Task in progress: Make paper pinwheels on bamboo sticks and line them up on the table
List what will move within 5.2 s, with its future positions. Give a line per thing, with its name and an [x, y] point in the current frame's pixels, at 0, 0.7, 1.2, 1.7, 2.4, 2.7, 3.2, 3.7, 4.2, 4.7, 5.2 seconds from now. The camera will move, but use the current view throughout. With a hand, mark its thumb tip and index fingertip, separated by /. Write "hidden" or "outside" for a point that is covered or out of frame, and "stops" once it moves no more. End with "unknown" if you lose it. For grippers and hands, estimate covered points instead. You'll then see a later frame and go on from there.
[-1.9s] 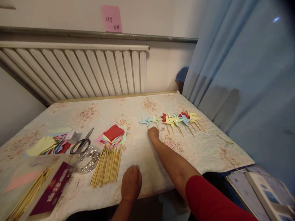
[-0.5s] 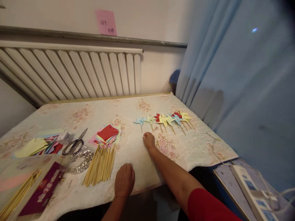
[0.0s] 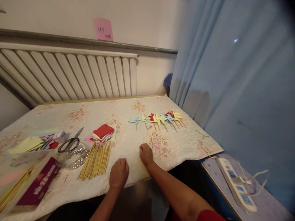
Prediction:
left hand: [125, 163]/[126, 165] [126, 162]/[126, 165] [127, 163]/[128, 165] [124, 161]/[125, 163] [119, 157]/[121, 160] [116, 156]/[118, 158] stops
right hand: [143, 148]/[140, 150] [140, 154]/[139, 155] [140, 154]/[139, 155] [139, 154]/[139, 153] [116, 142]/[117, 142] [111, 136]/[110, 136] [106, 138]/[102, 137] [106, 136]/[104, 137] [106, 136]/[104, 136] [106, 136]/[104, 137] [107, 133]/[107, 135]

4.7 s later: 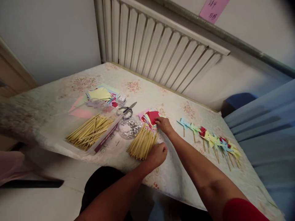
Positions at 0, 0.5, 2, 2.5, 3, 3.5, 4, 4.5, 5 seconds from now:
red paper square with diagonal cuts: [154, 117] [154, 117] [165, 114] [166, 112] [172, 125] [171, 136] [170, 137] [171, 141] [174, 144]
left hand: [165, 149]/[166, 153] [165, 149]/[166, 153] [165, 149]/[166, 152] [164, 149]/[165, 152] [166, 138]/[165, 135] [167, 138]/[166, 132] [167, 139]/[165, 134] [167, 140]/[166, 137] [170, 144]/[168, 139]
right hand: [156, 121]/[153, 120] [158, 119]/[156, 120] [169, 112]/[168, 113] [170, 112]/[169, 113] [177, 126]/[179, 125] [175, 140]/[176, 136] [178, 140]/[177, 135] [183, 142]/[179, 142] [175, 144]/[174, 140]

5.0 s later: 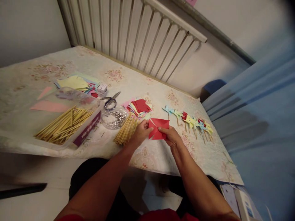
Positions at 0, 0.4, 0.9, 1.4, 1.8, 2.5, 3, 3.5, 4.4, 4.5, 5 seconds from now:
red paper square with diagonal cuts: [158, 128] [164, 125] [165, 125] [165, 124] [165, 124] [160, 125] [158, 126] stops
left hand: [154, 128]/[153, 125] [154, 129]/[153, 125] [153, 128]/[155, 119] [153, 128]/[156, 121] [154, 131]/[159, 126] [157, 130]/[156, 133] [155, 130]/[153, 131] [155, 130]/[152, 131] [153, 130]/[151, 132] [153, 130]/[151, 132] [154, 129]/[150, 125]
right hand: [158, 128]/[158, 125] [163, 124]/[164, 122] [164, 123]/[165, 121] [165, 122]/[167, 120] [164, 122]/[166, 121] [160, 125]/[161, 125] [158, 127]/[158, 126] [158, 128]/[158, 126] stops

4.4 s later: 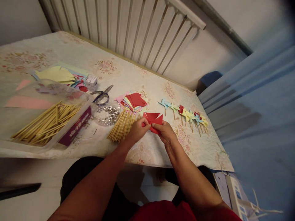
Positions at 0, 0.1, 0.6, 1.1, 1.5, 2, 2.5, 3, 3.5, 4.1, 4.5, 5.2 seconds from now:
red paper square with diagonal cuts: [153, 122] [153, 122] [152, 121] [153, 119] [152, 119] [152, 120] [152, 120] [152, 120] [150, 120] [153, 125] [154, 129] [154, 130]
left hand: [149, 126]/[147, 127] [149, 126]/[147, 127] [150, 124]/[146, 120] [149, 122]/[147, 120] [151, 124]/[149, 123] [151, 124]/[149, 121] stops
right hand: [151, 124]/[153, 122] [151, 125]/[152, 122] [151, 123]/[153, 122] [153, 120]/[155, 119] [153, 121]/[154, 119] [153, 121]/[154, 120] [153, 122]/[154, 121] [153, 122]/[154, 120] [151, 123]/[152, 120] [162, 121]/[158, 122] [156, 129]/[155, 127] [155, 129]/[153, 127]

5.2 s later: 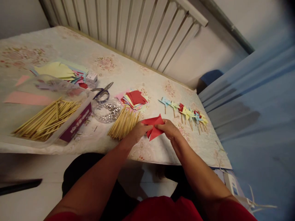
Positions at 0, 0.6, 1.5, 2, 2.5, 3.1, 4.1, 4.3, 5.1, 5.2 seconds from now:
red paper square with diagonal cuts: [154, 127] [153, 125] [152, 121] [151, 122] [151, 122] [151, 122] [152, 123] [154, 124] [156, 129] [156, 129]
left hand: [156, 127]/[156, 127] [153, 126]/[154, 125] [151, 123]/[150, 126] [151, 123]/[150, 127] [152, 123]/[151, 127] [152, 124]/[151, 126] [152, 123]/[152, 125] [154, 126]/[154, 125] [152, 131]/[152, 132] [153, 131]/[152, 131]
right hand: [155, 126]/[153, 125] [157, 122]/[158, 124] [155, 129]/[153, 129] [154, 125]/[154, 129] [153, 125]/[153, 129] [153, 125]/[153, 130] [162, 123]/[164, 122] [166, 121]/[163, 123] [154, 130]/[153, 129] [155, 130]/[153, 130]

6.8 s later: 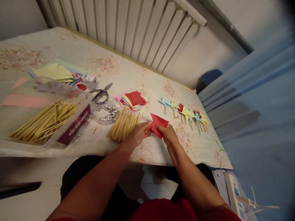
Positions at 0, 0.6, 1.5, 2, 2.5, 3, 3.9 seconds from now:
red paper square with diagonal cuts: [158, 125] [155, 123] [151, 123] stops
right hand: [156, 125]/[156, 124] [154, 122]/[155, 120] [152, 123]/[153, 120] [152, 122]/[153, 121] [158, 134]/[157, 129] [154, 129]/[152, 129] [153, 127]/[154, 131]

